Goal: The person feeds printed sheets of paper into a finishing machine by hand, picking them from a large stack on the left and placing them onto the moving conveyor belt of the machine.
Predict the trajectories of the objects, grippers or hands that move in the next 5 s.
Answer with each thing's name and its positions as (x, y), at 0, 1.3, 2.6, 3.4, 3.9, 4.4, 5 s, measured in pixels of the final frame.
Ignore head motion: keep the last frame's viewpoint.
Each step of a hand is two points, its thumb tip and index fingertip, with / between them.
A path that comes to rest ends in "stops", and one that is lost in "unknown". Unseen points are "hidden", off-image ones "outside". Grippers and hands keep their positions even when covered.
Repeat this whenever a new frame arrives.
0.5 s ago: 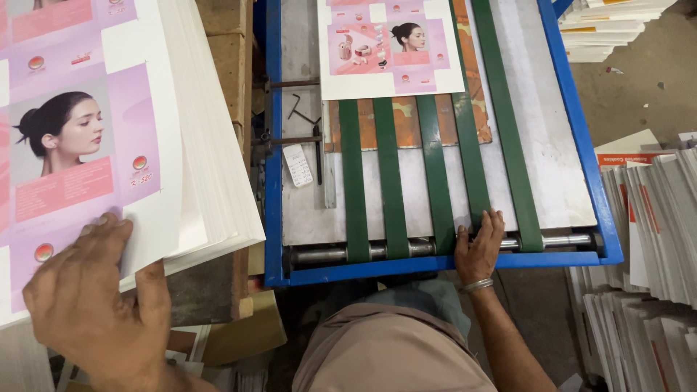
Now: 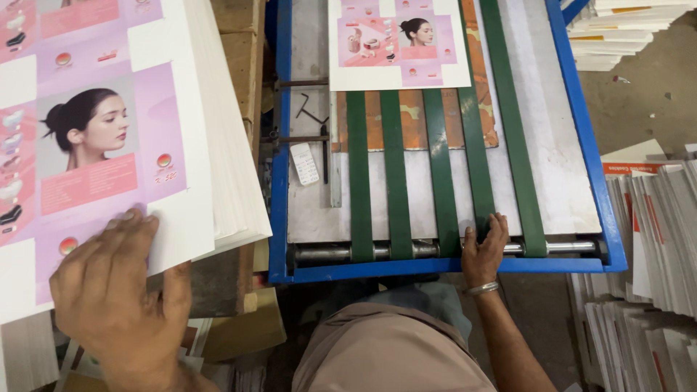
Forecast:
pink printed packaging sheet: (87, 131) (406, 143) (388, 123) (379, 79) stops
pink printed packaging sheet: hidden (76, 164) (89, 136) (76, 122) (80, 123) stops
left hand: (168, 256)/(147, 231) (202, 242)/(153, 214) (169, 250)/(148, 223) (158, 249)/(141, 222) stops
right hand: (469, 228)/(490, 215) (509, 201)/(511, 197) (471, 215)/(469, 208) (483, 228)/(485, 220) (474, 227)/(503, 214) stops

